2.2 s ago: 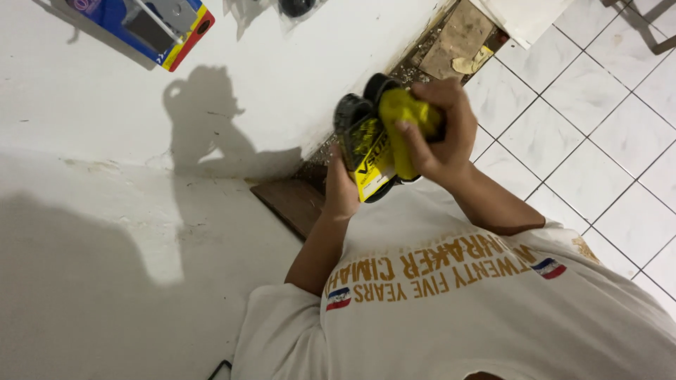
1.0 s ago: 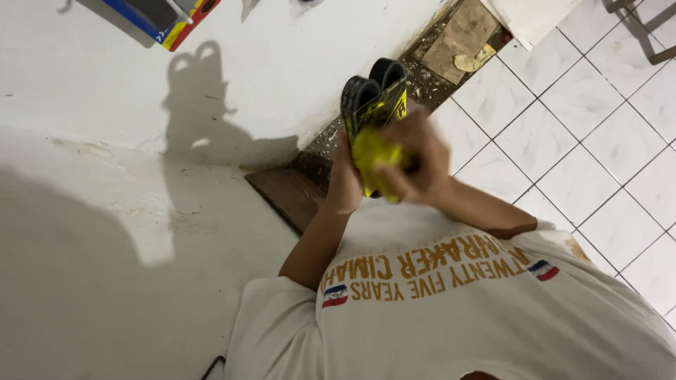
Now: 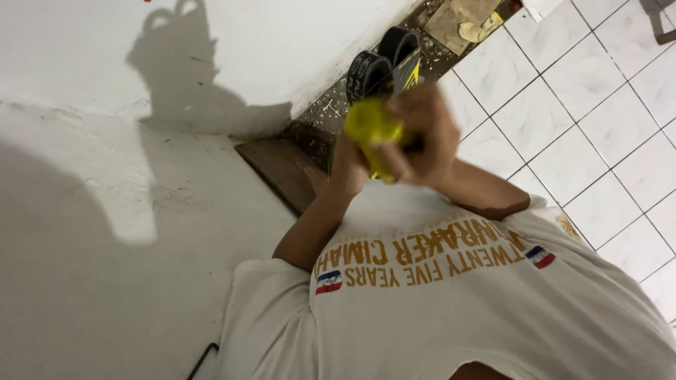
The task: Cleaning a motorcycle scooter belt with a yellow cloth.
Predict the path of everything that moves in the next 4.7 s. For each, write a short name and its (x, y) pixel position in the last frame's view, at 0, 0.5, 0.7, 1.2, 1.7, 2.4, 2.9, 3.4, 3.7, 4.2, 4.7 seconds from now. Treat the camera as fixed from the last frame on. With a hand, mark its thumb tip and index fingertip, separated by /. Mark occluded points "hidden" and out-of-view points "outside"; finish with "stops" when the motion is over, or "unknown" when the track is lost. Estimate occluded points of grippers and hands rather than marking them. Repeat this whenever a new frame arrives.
black scooter belt in yellow and black sleeve: (382, 90) (363, 103) (356, 105) (371, 104) (367, 104) (372, 105) (366, 75) (352, 67) (353, 70) (351, 70) (365, 76)
yellow cloth: (374, 129) (395, 104) (403, 104) (366, 164) (360, 169) (385, 114) (368, 141) (363, 146) (370, 116) (358, 170) (367, 141)
left hand: (343, 125)/(366, 119) (339, 126)/(365, 109) (313, 113)/(354, 94) (330, 107)/(379, 102) (329, 91)/(367, 130) (334, 95)/(379, 91) (316, 94)/(365, 92) (303, 89)/(344, 78) (308, 93)/(348, 72) (309, 97)/(362, 79) (320, 104)/(361, 110)
right hand: (375, 145)/(391, 121) (394, 109)/(418, 88) (405, 105)/(424, 89) (375, 176)/(370, 157) (372, 190)/(360, 178) (386, 127)/(397, 108) (382, 153)/(382, 143) (367, 160)/(369, 139) (389, 125)/(384, 111) (371, 170)/(368, 157) (379, 150)/(375, 139)

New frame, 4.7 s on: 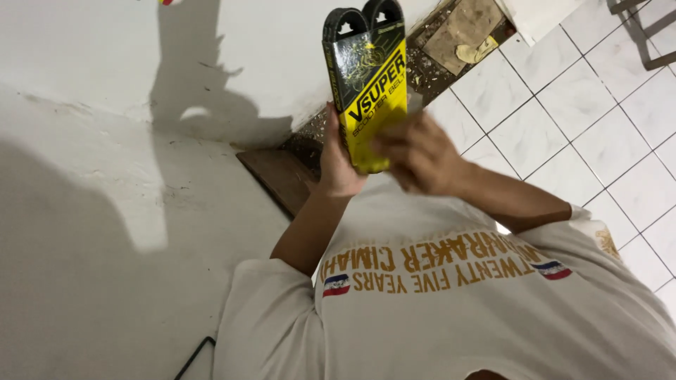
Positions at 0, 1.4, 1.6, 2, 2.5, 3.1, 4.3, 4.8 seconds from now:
black scooter belt in yellow and black sleeve: (370, 87) (366, 99) (365, 101) (364, 103) (383, 84) (395, 88) (372, 114) (376, 122)
yellow cloth: (371, 150) (401, 97) (397, 104) (399, 94) (390, 123) (398, 123) (410, 94) (443, 65)
left hand: (325, 113)/(366, 120) (336, 122)/(361, 104) (337, 128)/(363, 109) (344, 131)/(368, 118) (359, 138)/(379, 122) (368, 146)/(382, 130) (358, 130)/(376, 115) (348, 139)/(367, 120)
right hand: (382, 158)/(380, 148) (404, 97)/(423, 75) (408, 95)/(423, 69) (411, 95)/(429, 71) (391, 135)/(409, 109) (410, 123)/(426, 112) (420, 95)/(440, 74) (447, 51)/(475, 31)

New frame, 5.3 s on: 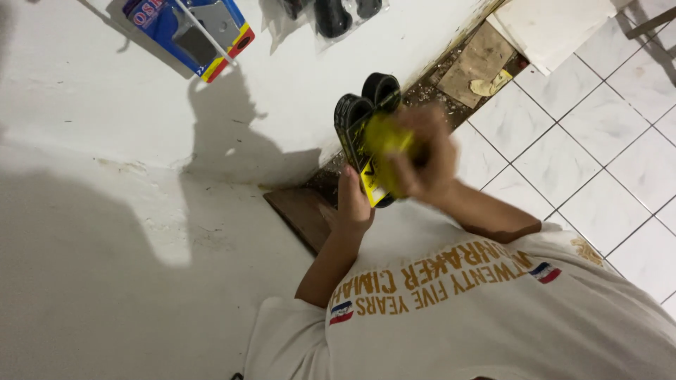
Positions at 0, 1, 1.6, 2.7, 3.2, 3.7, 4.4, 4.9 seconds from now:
black scooter belt in yellow and black sleeve: (362, 142) (368, 150) (366, 145) (371, 147) (383, 145) (374, 151) (384, 156) (365, 137)
yellow cloth: (387, 146) (393, 125) (398, 143) (413, 114) (428, 116) (397, 109) (412, 110) (377, 149)
left hand: (373, 175)/(368, 160) (352, 168)/(369, 155) (338, 170)/(364, 149) (347, 171)/(371, 154) (344, 171)/(374, 154) (349, 170)/(375, 153) (368, 186)/(380, 161) (366, 179)/(370, 151)
right hand: (392, 145)/(405, 125) (397, 122)/(417, 98) (403, 145)/(412, 124) (413, 104)/(431, 80) (434, 116)/(453, 99) (402, 117)/(414, 90) (417, 101)/(436, 79) (392, 134)/(408, 112)

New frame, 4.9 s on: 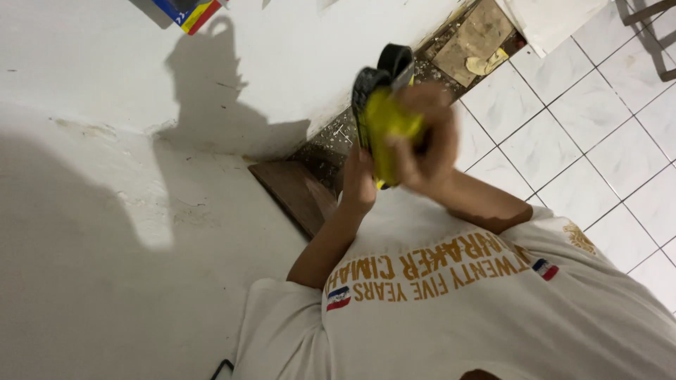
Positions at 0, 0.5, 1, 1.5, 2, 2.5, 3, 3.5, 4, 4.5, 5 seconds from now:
black scooter belt in yellow and black sleeve: (368, 111) (368, 117) (376, 123) (378, 115) (359, 99) (360, 103) (360, 103) (379, 104) (381, 105) (381, 99) (380, 114)
yellow cloth: (389, 127) (388, 118) (431, 59) (416, 103) (372, 169) (380, 165) (378, 163) (370, 171) (371, 161) (368, 162) (430, 111)
left hand: (366, 158)/(371, 127) (360, 148)/(370, 126) (347, 148)/(367, 123) (344, 138)/(371, 127) (319, 122)/(357, 109) (321, 130)/(357, 112) (323, 133)/(359, 113) (338, 136)/(373, 121) (343, 140)/(374, 140) (340, 135)/(367, 125) (390, 150)/(366, 111)
right hand: (407, 111)/(429, 86) (398, 118)/(419, 89) (425, 57)/(454, 33) (440, 88)/(461, 65) (389, 163)/(395, 164) (385, 176)/(391, 158) (386, 171)/(402, 164) (381, 175)/(392, 162) (381, 169)/(391, 156) (374, 177)/(382, 157) (434, 110)/(450, 98)

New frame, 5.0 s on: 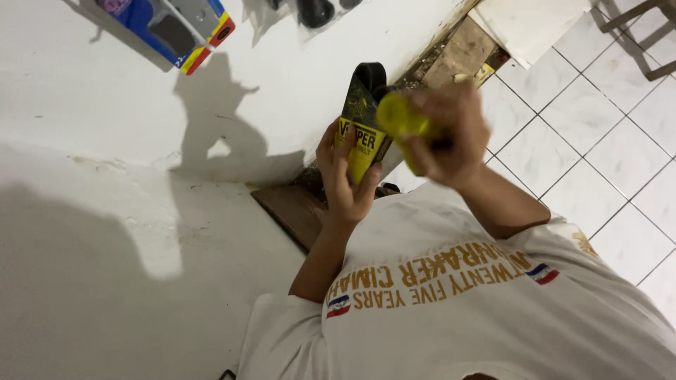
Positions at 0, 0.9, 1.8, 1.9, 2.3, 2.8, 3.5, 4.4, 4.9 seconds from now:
black scooter belt in yellow and black sleeve: (362, 129) (398, 172) (386, 155) (389, 150) (370, 132) (384, 136) (378, 108) (368, 108) (362, 154)
yellow cloth: (402, 121) (451, 130) (439, 130) (445, 126) (416, 110) (418, 104) (436, 61) (402, 106) (392, 133)
left hand: (375, 162)/(349, 127) (388, 209)/(385, 164) (385, 190)/(368, 147) (389, 181)/(371, 144) (374, 175)/(356, 141) (399, 182)/(376, 123) (367, 157)/(351, 131) (361, 160)/(354, 134) (368, 154)/(352, 146)
right hand: (406, 120)/(419, 108) (421, 104)/(401, 95) (445, 144)/(440, 117) (443, 136)/(440, 108) (414, 124)/(427, 108) (414, 108)/(423, 77) (436, 52)/(459, 27) (409, 91)/(416, 65) (393, 112)/(399, 90)

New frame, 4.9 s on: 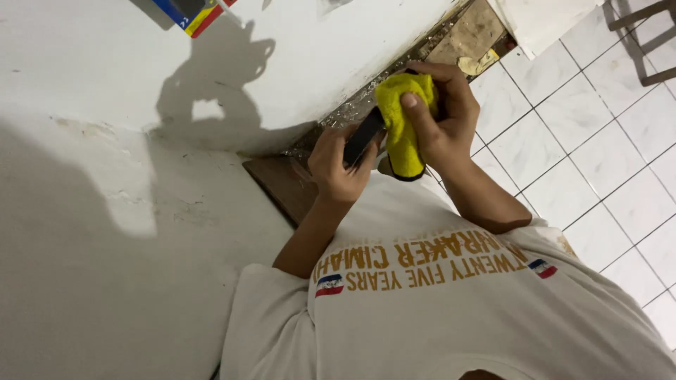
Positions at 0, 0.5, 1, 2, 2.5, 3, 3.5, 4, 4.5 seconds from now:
black scooter belt in yellow and black sleeve: (365, 135) (368, 131) (367, 128) (368, 127) (377, 124) (380, 130) (386, 124) stops
yellow cloth: (402, 116) (402, 114) (403, 109) (453, 101) (420, 110) (420, 112) (426, 114) (426, 112) (419, 103)
left hand: (372, 136)/(356, 126) (374, 127)/(364, 116) (373, 131)/(364, 117) (351, 115)/(359, 109) (382, 135)/(367, 120) (381, 136)/(371, 118) (388, 138)/(371, 126) (379, 134)/(368, 117) (381, 136)/(371, 112)
right hand: (407, 95)/(416, 71) (402, 100)/(407, 74) (395, 91)/(402, 66) (461, 63)/(461, 48) (407, 97)/(417, 69) (413, 93)/(421, 69) (419, 79)/(418, 65) (418, 89)/(422, 67) (408, 97)/(421, 72)

